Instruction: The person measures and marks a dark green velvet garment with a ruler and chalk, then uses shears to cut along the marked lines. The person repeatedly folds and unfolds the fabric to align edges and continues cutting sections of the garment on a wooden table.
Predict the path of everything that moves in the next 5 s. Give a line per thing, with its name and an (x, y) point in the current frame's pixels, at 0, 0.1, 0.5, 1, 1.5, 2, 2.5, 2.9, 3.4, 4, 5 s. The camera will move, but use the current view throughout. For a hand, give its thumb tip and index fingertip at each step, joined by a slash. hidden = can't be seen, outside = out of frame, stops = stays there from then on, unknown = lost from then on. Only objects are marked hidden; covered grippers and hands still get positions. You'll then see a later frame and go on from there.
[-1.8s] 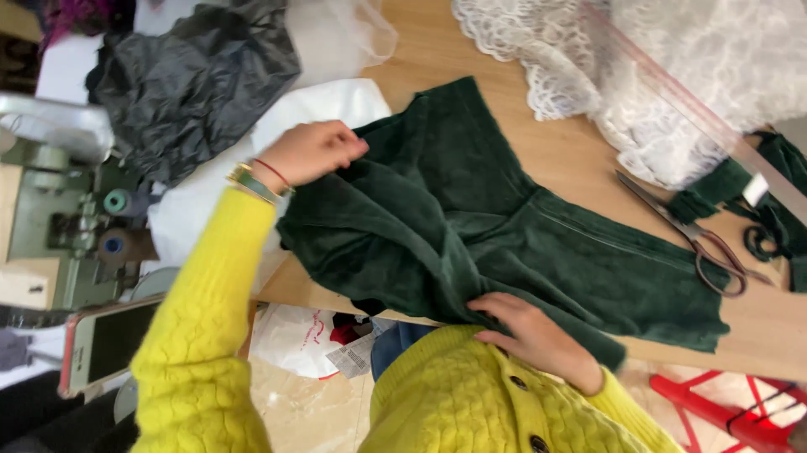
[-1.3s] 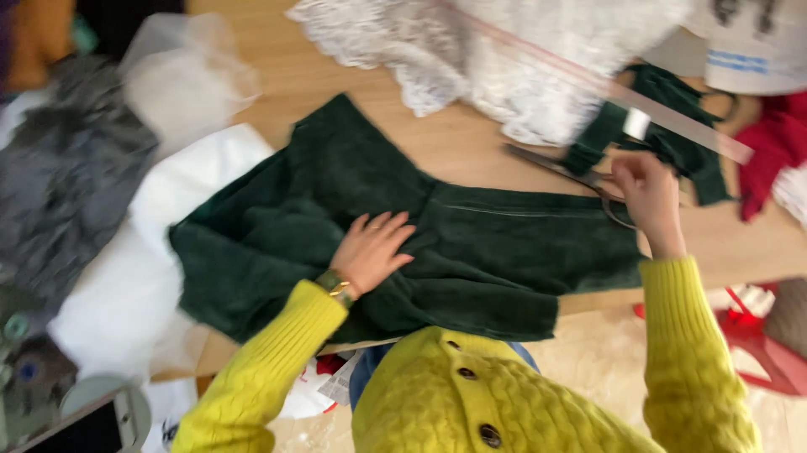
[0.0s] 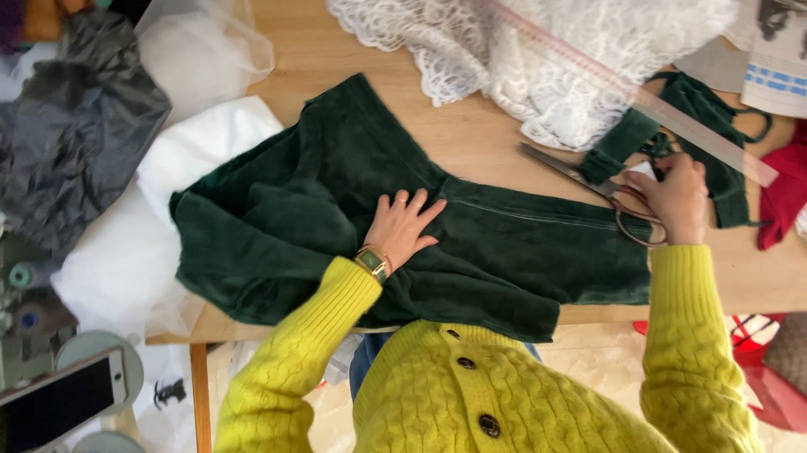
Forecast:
clear ruler with red markings: (624, 91) (624, 91) (618, 90) (644, 124) (364, 170) (370, 142) (369, 138) (367, 133) (375, 135) (377, 139) (398, 164)
white tailor's chalk: (642, 172) (639, 172) (656, 137) (649, 134) (412, 215) (458, 187) (434, 179) (418, 167) (390, 133) (333, 45) (354, 65)
left hand: (435, 239)/(442, 200) (436, 239)/(445, 199) (435, 238)/(441, 200) (348, 191)/(355, 164) (291, 111)/(295, 109) (315, 85)/(306, 76) (324, 81)/(314, 73) (326, 80)/(316, 74) (330, 76)/(321, 71) (328, 75)/(318, 72) (332, 78)/(326, 76)
right hand: (627, 174)/(661, 165) (626, 178)/(653, 165) (650, 133)/(660, 124) (633, 128)/(660, 157) (399, 216)/(411, 212) (448, 188)/(455, 186) (437, 183)/(441, 189) (421, 170)/(427, 178) (389, 135)/(397, 145) (328, 46)/(335, 56) (349, 59)/(360, 70)

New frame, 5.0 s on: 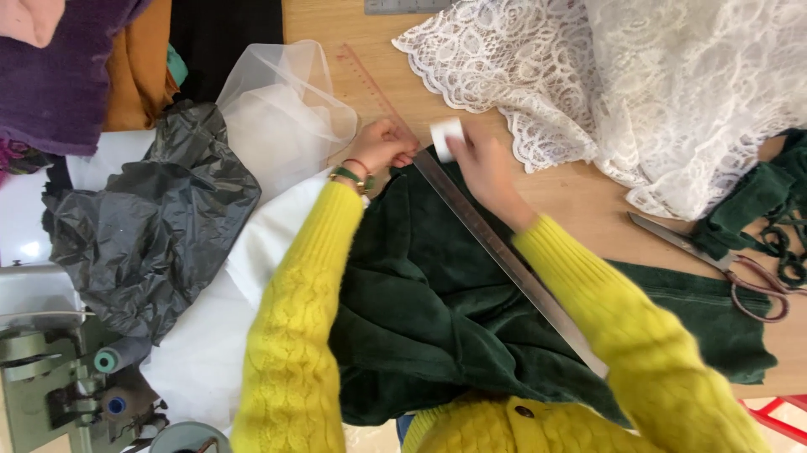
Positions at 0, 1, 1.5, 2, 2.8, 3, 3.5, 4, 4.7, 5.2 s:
dark green velvet garment: (467, 302) (467, 302) (467, 302) (464, 301) (440, 289) (442, 286) (445, 285) (447, 280) (442, 281) (437, 285)
clear ruler with red markings: (467, 214) (696, 132) stops
white tailor's chalk: (446, 137) (699, 150) stops
large tailor's shears: (721, 263) (721, 263) (728, 268) (761, 299) (648, 364) (620, 341) (590, 297) (572, 301) (544, 278) (530, 267)
left hand: (416, 146)/(408, 141) (639, 403)/(607, 347) (676, 337)/(688, 299) (690, 392)/(683, 374) (664, 401)/(669, 382) (659, 401)/(666, 383) (643, 394)/(656, 386) (629, 404)/(649, 404) (607, 402)/(620, 405) (604, 417)/(624, 410)
right hand: (448, 138)/(457, 147) (730, 252)/(734, 235) (777, 317)/(768, 275) (788, 335)/(767, 308) (638, 387)/(599, 326) (601, 363)/(580, 306) (591, 307)/(596, 311) (570, 313)/(561, 310) (539, 286)/(544, 297) (523, 274)/(541, 293)

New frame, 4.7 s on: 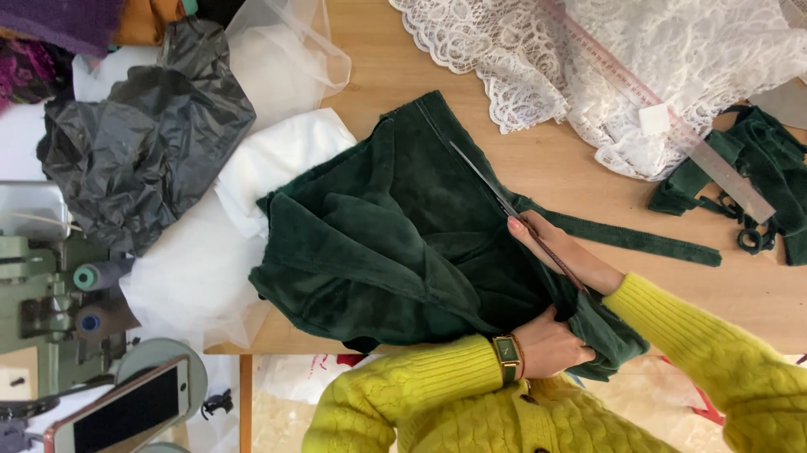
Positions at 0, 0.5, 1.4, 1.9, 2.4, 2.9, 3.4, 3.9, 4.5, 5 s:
dark green velvet garment: (422, 245) (416, 247) (419, 247) (418, 246) (419, 243) (425, 253) (426, 254) (451, 261) (445, 261) (431, 256)
large tailor's shears: (513, 214) (501, 202) (475, 177) (470, 169) (468, 163) (567, 156) (612, 152) stops
long green velvet strip: (574, 226) (574, 226) (574, 226) (574, 226) (574, 226) (574, 139) (624, 139) stops
left hand: (569, 351)/(582, 355) (566, 365)/(585, 358) (567, 369)/(596, 357) (567, 369)/(594, 357) (568, 363)/(597, 352) (580, 304)/(582, 296) (523, 227)/(498, 230) (502, 236)/(495, 225) (515, 231)/(507, 226) (545, 237)/(510, 226)
right hand: (507, 220)/(513, 237) (494, 208)/(510, 230) (458, 175)/(475, 196) (460, 173)/(487, 193) (455, 162)/(476, 189) (579, 192)/(587, 152) (666, 329)/(607, 297) (696, 267)/(707, 241) (705, 288)/(703, 269) (707, 271)/(728, 256)

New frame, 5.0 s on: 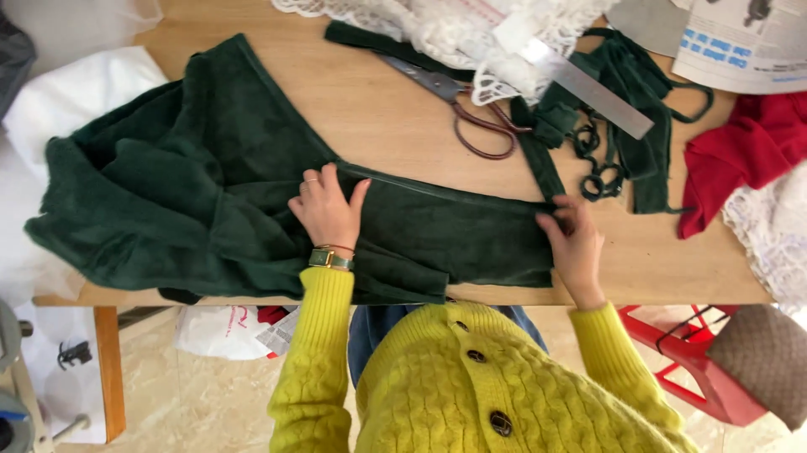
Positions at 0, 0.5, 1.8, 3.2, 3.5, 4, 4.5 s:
dark green velvet garment: (284, 208) (283, 204) (309, 208) (280, 210) (292, 215) (141, 274) (166, 234)
left hand: (371, 183)/(332, 171) (368, 178)/(328, 165) (240, 77)/(227, 58) (61, 204)/(53, 179) outside outside outside
right hand: (539, 217)/(559, 201) (529, 233)/(565, 213) (288, 187)/(283, 161) (346, 350)/(348, 335) (419, 241)/(435, 228) (334, 313)/(328, 295) (449, 257)/(449, 225)

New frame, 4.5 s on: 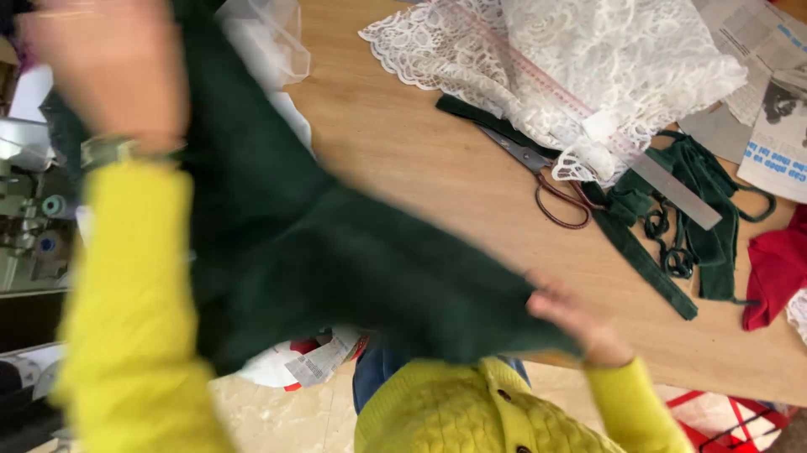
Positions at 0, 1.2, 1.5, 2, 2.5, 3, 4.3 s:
dark green velvet garment: (290, 239) (342, 208) (345, 212) (352, 211) stops
large tailor's shears: (536, 164) (536, 164) (536, 164) (536, 164) (536, 164) (536, 164) (747, 329)
left hand: (137, 26)/(156, 45) (399, 285)/(403, 256) (342, 256)/(358, 254) (407, 230)/(406, 213) (435, 220)/(443, 179) (471, 248)/(460, 211) (579, 324)/(596, 301)
right hand: (532, 301)/(527, 273) (407, 168)/(422, 140) (402, 181)/(414, 174) (429, 189)/(437, 157) (556, 279)/(575, 242) (577, 206)/(587, 181) (777, 341)/(717, 329)

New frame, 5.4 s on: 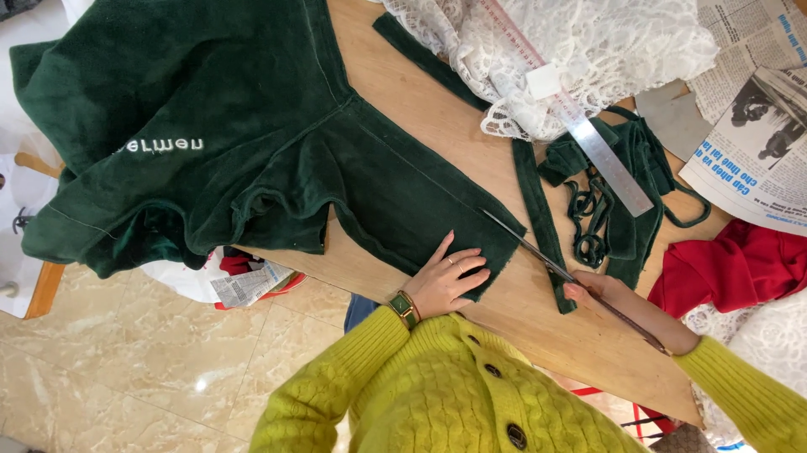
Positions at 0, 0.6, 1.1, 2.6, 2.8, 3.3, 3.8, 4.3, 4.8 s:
dark green velvet garment: (258, 138) (255, 137) (256, 137) (259, 140) (257, 144) (255, 140) (234, 141) (294, 151) (292, 154)
large tailor's shears: (574, 282) (535, 251) (518, 242) (436, 187) (421, 177) (402, 168) (380, 160) (354, 160) (336, 144)
left hand: (471, 296)/(486, 275) (480, 300)/(490, 275) (478, 305)/(490, 279) (476, 305)/(490, 283) (478, 304)/(491, 283) (476, 298)/(487, 281) (421, 317)/(449, 288) (325, 87)/(324, 45) (302, 5)/outside
right hand: (570, 290)/(552, 287) (521, 264)/(518, 260) (505, 249)/(505, 260) (433, 194)/(450, 215) (417, 185)/(437, 207) (391, 172)/(415, 197) (371, 159)/(397, 191) (354, 162)/(371, 196) (340, 155)/(354, 184)

